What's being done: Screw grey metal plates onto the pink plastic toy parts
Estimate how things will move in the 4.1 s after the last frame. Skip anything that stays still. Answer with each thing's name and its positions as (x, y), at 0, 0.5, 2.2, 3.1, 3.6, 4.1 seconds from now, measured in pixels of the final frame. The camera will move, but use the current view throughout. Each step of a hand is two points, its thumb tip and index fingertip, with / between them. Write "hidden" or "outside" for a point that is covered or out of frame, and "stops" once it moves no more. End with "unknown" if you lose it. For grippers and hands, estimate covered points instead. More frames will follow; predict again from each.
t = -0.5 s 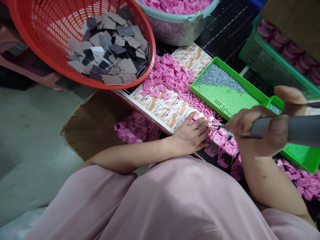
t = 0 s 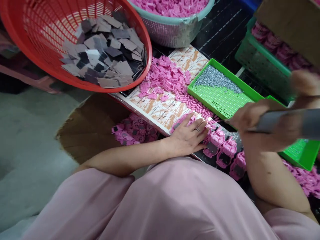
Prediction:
grey electric screwdriver: (287, 124) hidden outside (319, 117) (311, 148) hidden
left hand: (207, 145)/(208, 130) (206, 144)/(208, 130) (211, 147)/(211, 129) (217, 151)/(220, 136) stops

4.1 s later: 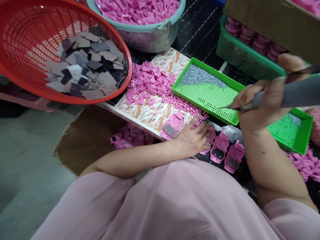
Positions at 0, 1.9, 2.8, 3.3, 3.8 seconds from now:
grey electric screwdriver: hidden (304, 99) (306, 133) (307, 152) hidden
left hand: (210, 147)/(212, 131) (213, 145)/(214, 131) (219, 155)/(225, 139) stops

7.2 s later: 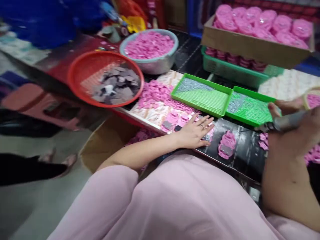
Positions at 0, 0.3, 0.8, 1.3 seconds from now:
grey electric screwdriver: (290, 121) (305, 120) (289, 101) (269, 83)
pink toy part with grey plate: (227, 145) (230, 146) (222, 136) (222, 135)
left hand: (211, 142)/(215, 125) (231, 156)/(234, 137) (223, 145)/(226, 128) (224, 146)/(225, 128)
right hand: (312, 97)/(310, 90) outside (303, 85)/(306, 70) (263, 69)/(261, 73)

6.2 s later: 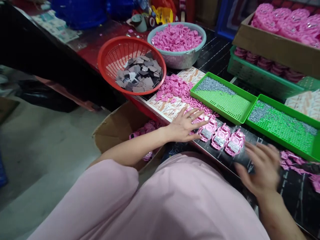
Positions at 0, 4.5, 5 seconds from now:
left hand: (202, 137)/(208, 122) (187, 116)/(188, 115) (180, 110)/(185, 111)

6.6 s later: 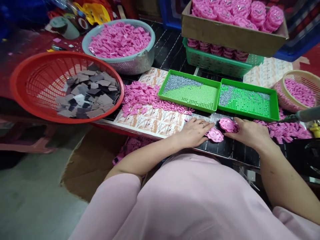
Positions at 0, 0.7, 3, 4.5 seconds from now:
pink toy shell with printed face: (214, 135) (217, 127) stops
left hand: (207, 138)/(212, 124) (204, 139)/(201, 118) (182, 121)/(188, 119) (210, 149)/(221, 138)

